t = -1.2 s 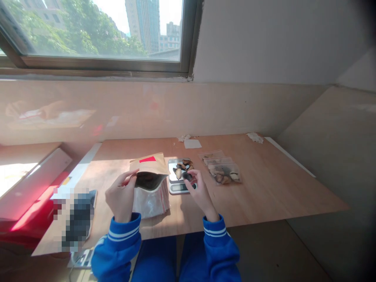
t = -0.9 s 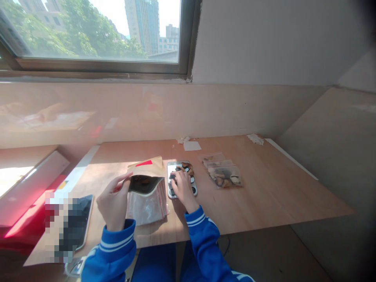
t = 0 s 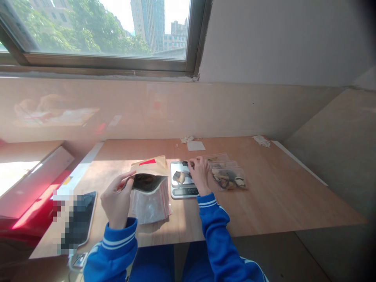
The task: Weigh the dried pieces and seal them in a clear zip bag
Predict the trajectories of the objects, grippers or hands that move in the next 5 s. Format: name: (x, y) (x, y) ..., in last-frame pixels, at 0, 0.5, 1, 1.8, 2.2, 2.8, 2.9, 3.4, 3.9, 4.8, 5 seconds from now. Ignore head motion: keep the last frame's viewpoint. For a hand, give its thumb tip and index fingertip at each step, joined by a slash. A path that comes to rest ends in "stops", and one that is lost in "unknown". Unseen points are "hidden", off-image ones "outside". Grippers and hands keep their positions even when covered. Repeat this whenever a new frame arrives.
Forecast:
brown paper pouch with red label: (149, 172) (150, 172) (150, 172) (153, 170) (152, 172) (153, 172) (153, 172) (152, 172) (146, 159) (143, 152) (143, 152)
small dark dried piece: (186, 164) (208, 186) (213, 195) stops
brown dried strip: hidden hidden hidden hidden hidden hidden (149, 193) (164, 189) (188, 179) stops
left hand: (131, 178)/(131, 172) (133, 177)/(132, 170) (135, 178)/(134, 172) (139, 181)/(138, 177) (140, 185)/(140, 179) (141, 185)/(141, 180) (140, 185)/(141, 180) (137, 182)/(139, 176) (130, 152)/(131, 147) (160, 191)/(158, 196) (165, 194)/(159, 200)
right hand: (190, 163)/(190, 163) (214, 187)/(213, 187) (188, 184)/(183, 181) (150, 192)/(144, 191) unknown

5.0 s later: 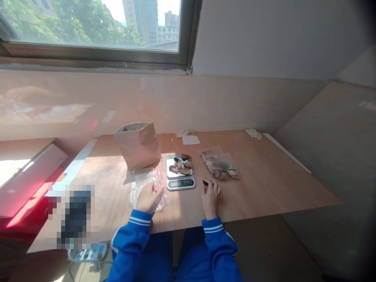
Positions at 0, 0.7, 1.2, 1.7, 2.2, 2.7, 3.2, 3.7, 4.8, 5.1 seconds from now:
clear zip bag: (150, 189) (153, 191) (152, 173) (155, 177) (156, 179) (149, 177) (153, 179) (155, 179) hidden hidden
tan dried piece: (176, 171) (176, 171) (176, 171) (176, 171) (174, 169) (172, 167) (171, 164) (159, 178) hidden hidden
brown dried strip: (184, 171) (184, 171) (184, 171) (188, 170) (161, 177) (153, 177) hidden hidden hidden hidden
dark curled dried piece: (179, 161) (179, 161) (179, 161) (179, 161) (179, 161) (179, 161) (179, 161) (179, 161) (162, 161) hidden
left hand: (161, 187)/(155, 193) (159, 182)/(158, 190) (149, 164)/(146, 175) (157, 168)/(154, 178) (155, 170)/(153, 181) (145, 169)/(146, 181) (148, 172)/(153, 171) (150, 173)/(152, 165) unknown
right hand: (204, 186)/(203, 180) (171, 184)/(170, 189) (189, 168)/(191, 170) (184, 169)/(186, 172) (171, 169)/(169, 172) (176, 171)/(170, 167) (169, 168)/(168, 164) (165, 175)/(160, 176) (163, 161)/(161, 159) (180, 160)/(179, 154)

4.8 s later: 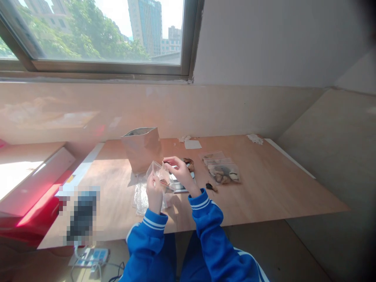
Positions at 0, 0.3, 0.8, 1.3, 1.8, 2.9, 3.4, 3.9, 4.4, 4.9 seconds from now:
clear zip bag: hidden hidden (159, 183) (163, 178) (164, 178) (177, 195) (178, 188) (180, 191) stops
curled brown dried piece: (190, 164) (187, 162) (186, 161) (169, 174) hidden hidden hidden hidden hidden hidden
right hand: (167, 163)/(165, 161) (182, 164)/(182, 158) (183, 160)/(181, 159) (161, 165)/(165, 171) (167, 156)/(163, 155) (192, 191)/(196, 195) (194, 179)/(190, 180) (197, 180)/(194, 181) (200, 182)/(196, 182) (200, 182)/(197, 183)

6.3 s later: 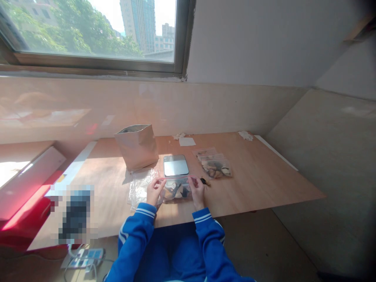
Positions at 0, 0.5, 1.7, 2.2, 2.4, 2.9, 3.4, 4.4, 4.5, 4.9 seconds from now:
left hand: (166, 182)/(165, 181) (166, 181)/(165, 181) (169, 185)/(169, 185) (171, 183)/(169, 184) (171, 183)/(169, 184) (173, 185)/(173, 184) (173, 185)/(173, 184) (174, 183)/(173, 183) (174, 183)/(173, 184) (166, 178)/(174, 183)
right hand: (190, 178)/(188, 179) (188, 179)/(188, 179) (187, 185)/(186, 186) (186, 184)/(185, 184) (186, 184)/(186, 184) (184, 186)/(184, 185) (181, 186)/(182, 186) (177, 182)/(177, 182) (178, 182)/(177, 183) (188, 177)/(181, 184)

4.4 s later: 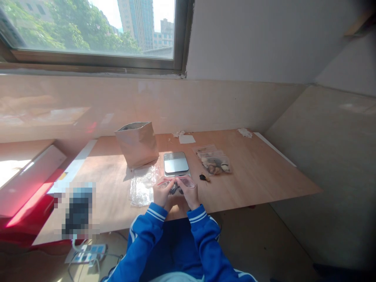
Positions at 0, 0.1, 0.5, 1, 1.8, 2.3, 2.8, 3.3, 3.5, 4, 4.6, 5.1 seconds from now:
brown paper pouch with red label: (137, 145) (137, 145) (137, 145) (137, 145) (137, 145) (140, 144) (147, 157) stops
clear zip bag: (176, 187) (176, 188) (177, 186) (192, 182) (223, 174) stops
small dark dried piece: (204, 178) (204, 178) (204, 178) (203, 177) (202, 177) (201, 172) (181, 157) (177, 158) stops
handful of dried pieces: hidden hidden hidden hidden hidden hidden hidden hidden hidden hidden (151, 173) (179, 163)
left hand: (175, 180)/(173, 180) (174, 180)/(173, 180) (166, 174)/(174, 180) (157, 175)/(170, 181) (143, 156)/(144, 152) (135, 129)/(135, 130) (135, 161)/(135, 158) (137, 167)/(138, 162) (139, 171)/(141, 164) (142, 172)/(144, 164) (140, 171)/(144, 162) (132, 164)/(134, 157)
right hand: (178, 179)/(177, 179) (178, 178)/(177, 180) (188, 173)/(181, 180) (216, 170)/(201, 177) (207, 174)/(204, 171) (200, 171)/(200, 168) (180, 156)/(178, 156) (159, 177)/(147, 177) (147, 172)/(143, 176) (141, 165)/(141, 162) (150, 175)/(145, 174) (177, 166)/(172, 165)

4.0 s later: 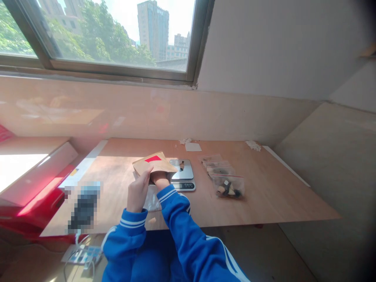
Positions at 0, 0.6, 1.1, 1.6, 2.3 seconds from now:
handful of dried pieces: hidden (157, 177) (185, 170) (184, 170) (183, 173)
left hand: (148, 176)/(151, 167) (147, 174)/(151, 166) (140, 166)/(142, 160) stops
right hand: (147, 168)/(147, 165) (156, 179)/(151, 177) (183, 172)/(178, 171) (183, 172)/(180, 164) (180, 174)/(179, 170)

